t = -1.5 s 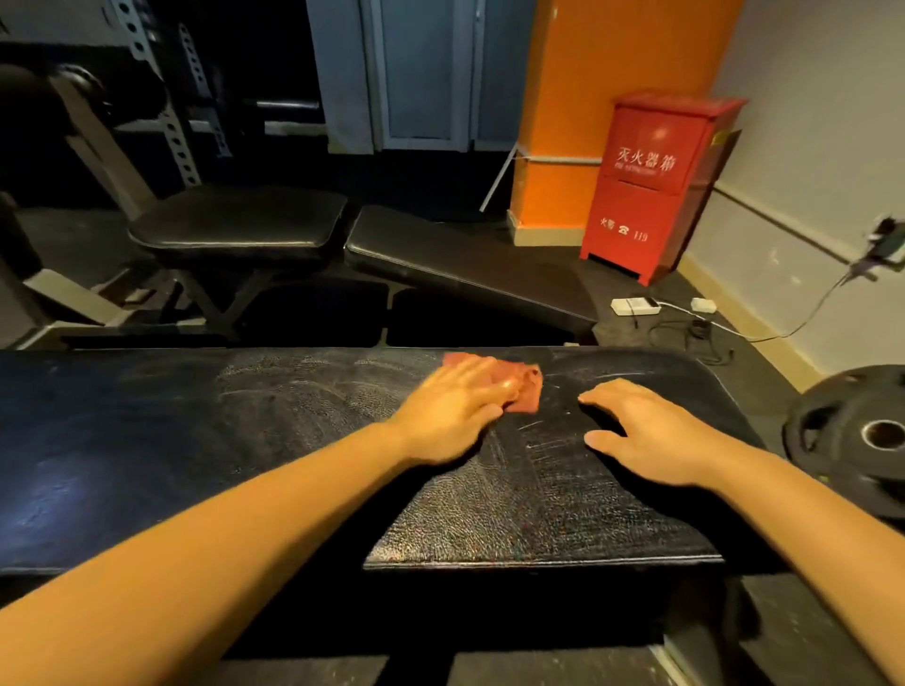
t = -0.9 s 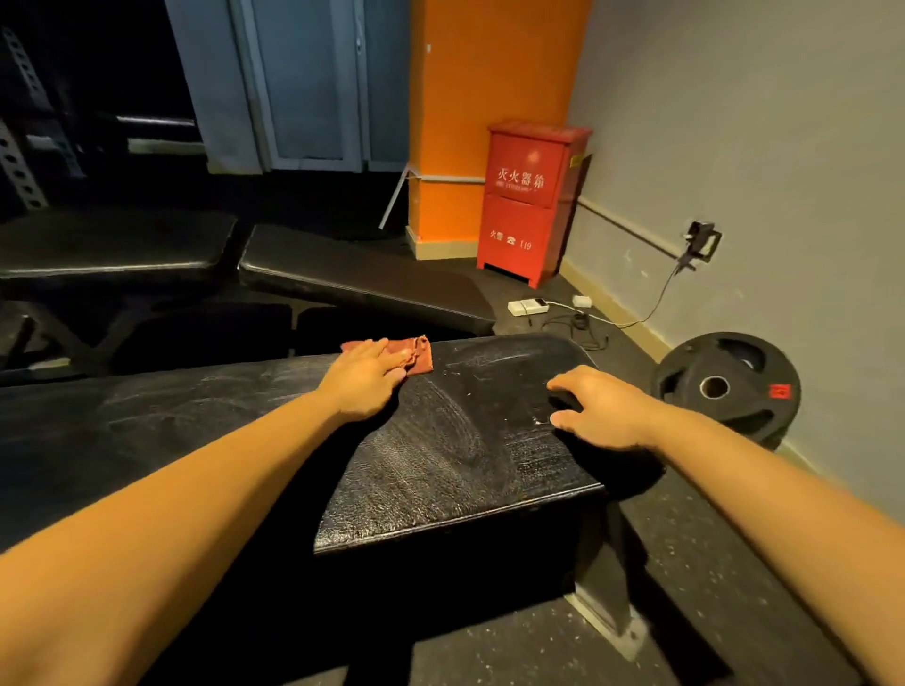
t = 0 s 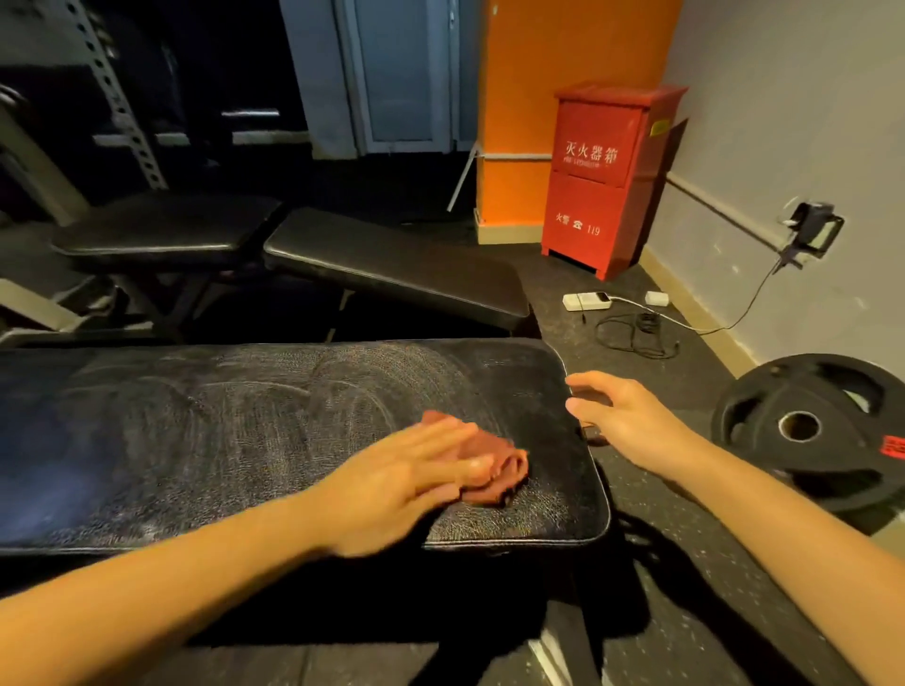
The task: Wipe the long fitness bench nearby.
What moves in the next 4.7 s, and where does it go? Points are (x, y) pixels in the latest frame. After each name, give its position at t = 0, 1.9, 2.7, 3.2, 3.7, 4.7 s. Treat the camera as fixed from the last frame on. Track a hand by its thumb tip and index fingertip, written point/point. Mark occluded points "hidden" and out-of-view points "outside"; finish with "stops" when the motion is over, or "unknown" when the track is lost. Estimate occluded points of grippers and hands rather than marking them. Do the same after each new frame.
reddish-brown cleaning cloth: (481, 461) (344, 456) (352, 379) (322, 388) (364, 380) (341, 448)
left hand: (455, 476)/(489, 449) (264, 450)/(302, 422) (380, 420)/(334, 388) (293, 344)/(298, 365) (206, 308)/(228, 347) (234, 460)/(236, 439)
right hand: (567, 400)/(561, 379) (384, 417)/(376, 423) (382, 367)/(367, 340) (369, 353)/(361, 331) (437, 308)/(451, 313) (318, 433)/(336, 383)

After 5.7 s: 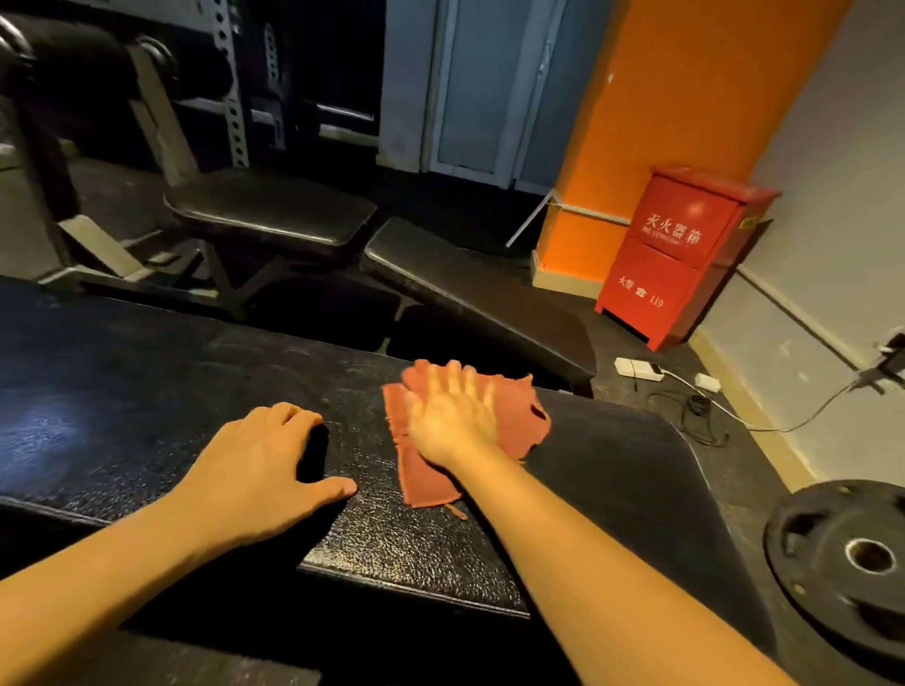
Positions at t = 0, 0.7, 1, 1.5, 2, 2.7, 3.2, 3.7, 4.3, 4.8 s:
reddish-brown cleaning cloth: (460, 427) (370, 409) (302, 396) (239, 377) (426, 400) (486, 434) (521, 494) (647, 574) (456, 580) (354, 672)
left hand: (362, 480)/(331, 425) (206, 522)/(208, 386) (163, 532)/(164, 401) (149, 545)/(142, 433) (152, 534)/(146, 395) (267, 497)/(250, 425) (342, 482)/(352, 418) (421, 520)/(432, 461) (311, 504)/(369, 475) (316, 571)/(265, 577)
right hand: (411, 389)/(436, 360) (324, 388)/(340, 359) (251, 380)/(266, 352) (148, 380)/(173, 337) (376, 371)/(411, 348) (432, 404)/(469, 373) (471, 474)/(495, 423) (600, 574)/(628, 515) (398, 579)/(384, 574) (488, 530)/(386, 540)

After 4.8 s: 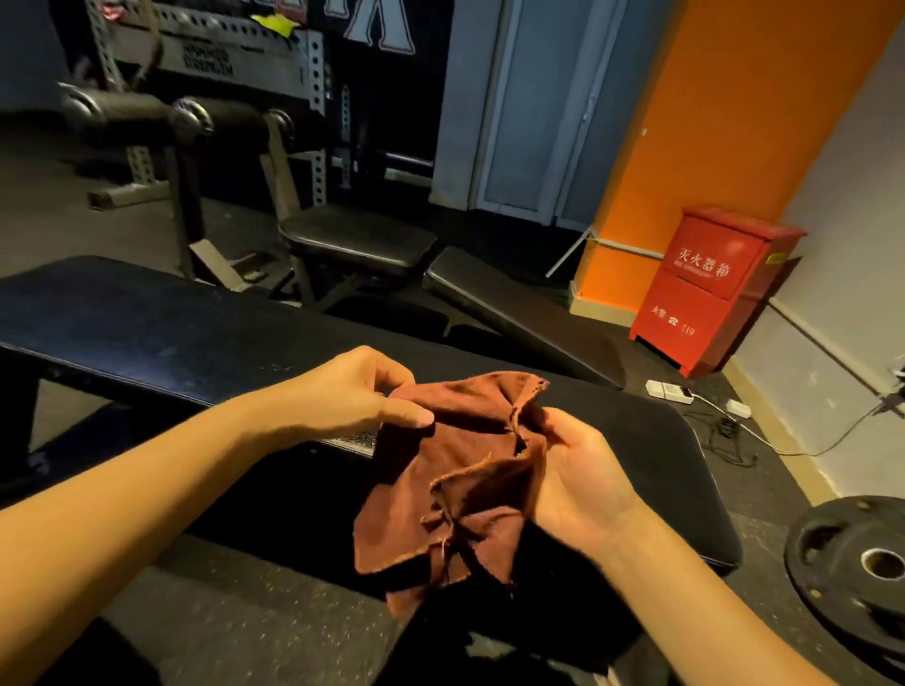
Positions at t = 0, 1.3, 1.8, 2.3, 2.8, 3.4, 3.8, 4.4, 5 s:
reddish-brown cleaning cloth: (452, 474) (204, 400) (223, 367) (193, 362) (116, 395) (130, 384) (33, 330) (138, 348) (139, 345)
left hand: (435, 416)/(404, 424) (109, 316)/(88, 338) (138, 351)/(145, 344) (116, 358)/(124, 349) (105, 333)/(139, 324) outside outside/(44, 184) (13, 304)/(44, 313) (46, 332)/(83, 313)
right hand: (529, 405)/(471, 410) (229, 317)/(201, 314) (227, 295)/(214, 294) (253, 298)/(240, 298) (116, 332)/(153, 349) (271, 358)/(265, 368) (102, 364)/(98, 318) (185, 245)/(152, 266) (230, 284)/(211, 271)

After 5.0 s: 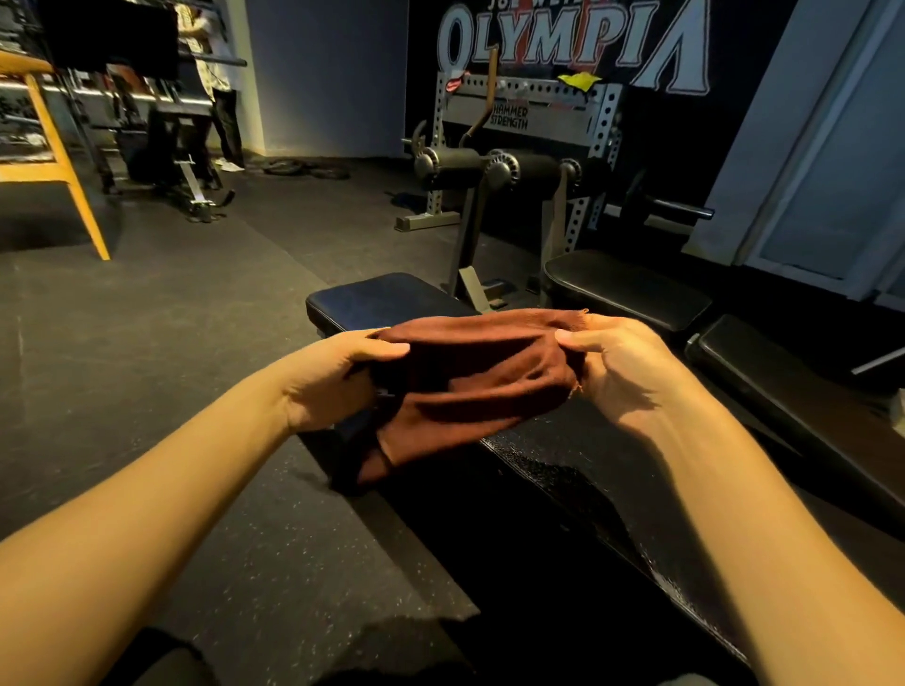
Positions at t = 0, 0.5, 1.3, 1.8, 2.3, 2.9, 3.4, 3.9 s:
reddish-brown cleaning cloth: (467, 382) (451, 409) (473, 410) (465, 388) (477, 416) (451, 402) (444, 410) (470, 416)
left hand: (414, 356)/(434, 342) (412, 322)/(403, 343) (409, 349)/(407, 350) (391, 348)/(386, 349) (405, 345)/(391, 372) (476, 343)/(477, 369) (428, 341)/(451, 348) (442, 358)/(431, 336)
right hand: (555, 343)/(539, 326) (553, 350)/(549, 350) (542, 335)/(549, 311) (543, 339)/(535, 338) (548, 348)/(543, 372) (491, 398)/(453, 397) (468, 403)/(460, 390) (500, 371)/(501, 368)

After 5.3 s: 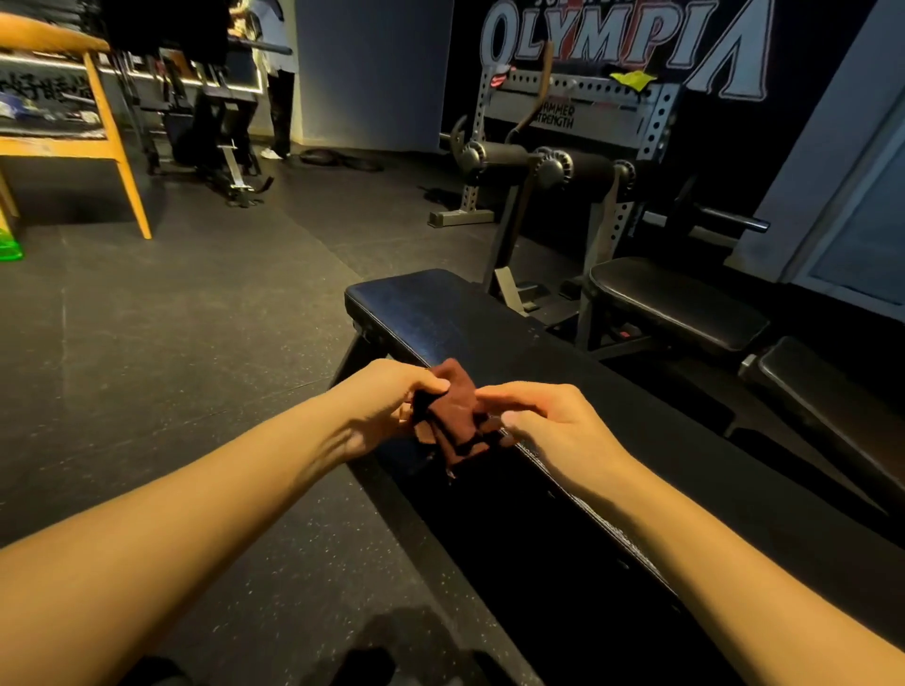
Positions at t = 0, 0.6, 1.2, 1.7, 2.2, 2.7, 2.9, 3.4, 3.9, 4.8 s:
reddish-brown cleaning cloth: (458, 413) (415, 384) (400, 378) (384, 353) (401, 367) (389, 360) (433, 408) (395, 363) (434, 403) (387, 346)
left hand: (445, 388)/(455, 388) (410, 366)/(408, 362) (398, 364)/(398, 357) (384, 343)/(386, 336) (404, 358)/(404, 348) (392, 349)/(391, 341) (442, 394)/(438, 385) (399, 356)/(398, 350) (439, 387)/(436, 381) (393, 361)/(390, 342)
right hand: (508, 417)/(472, 398) (452, 369)/(446, 350) stops

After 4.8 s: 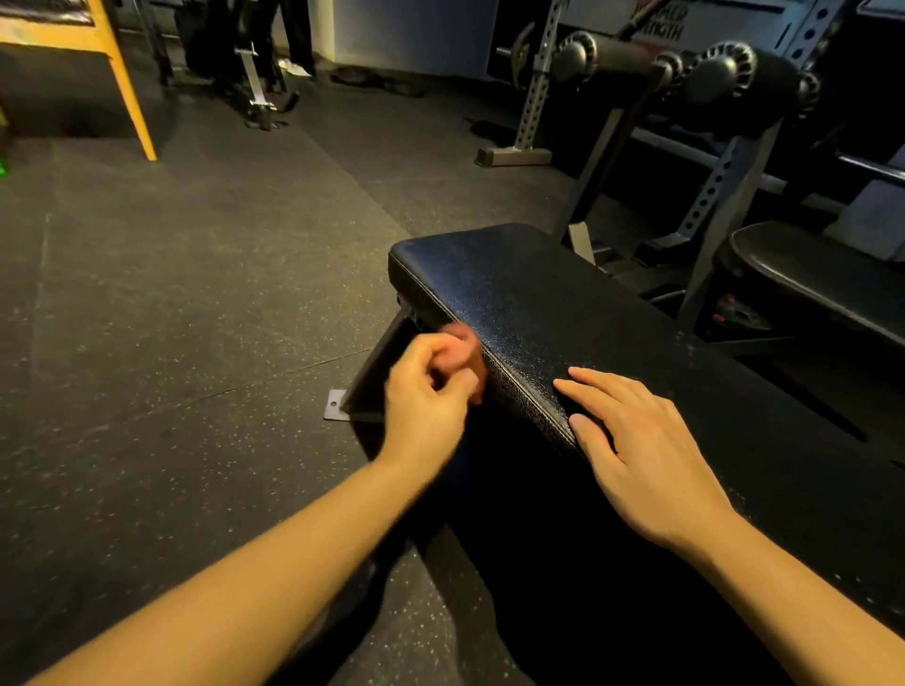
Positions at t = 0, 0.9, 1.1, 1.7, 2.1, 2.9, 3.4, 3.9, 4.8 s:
reddish-brown cleaning cloth: (460, 356) (426, 338) (482, 369) (435, 340) (409, 308) (690, 679) (640, 577) (684, 639) (691, 656)
left hand: (468, 381)/(466, 352) (422, 360)/(409, 344) (507, 398)/(494, 365) (445, 352)/(433, 336) (418, 315)/(413, 299) outside/(688, 662) (646, 570)/(629, 539) (679, 629)/(679, 611) (683, 642)/(702, 631)
right hand: (577, 410)/(553, 374) (580, 409)/(555, 376) (579, 412)/(555, 377) (581, 406)/(555, 374) (580, 409)/(555, 376) outside outside outside outside

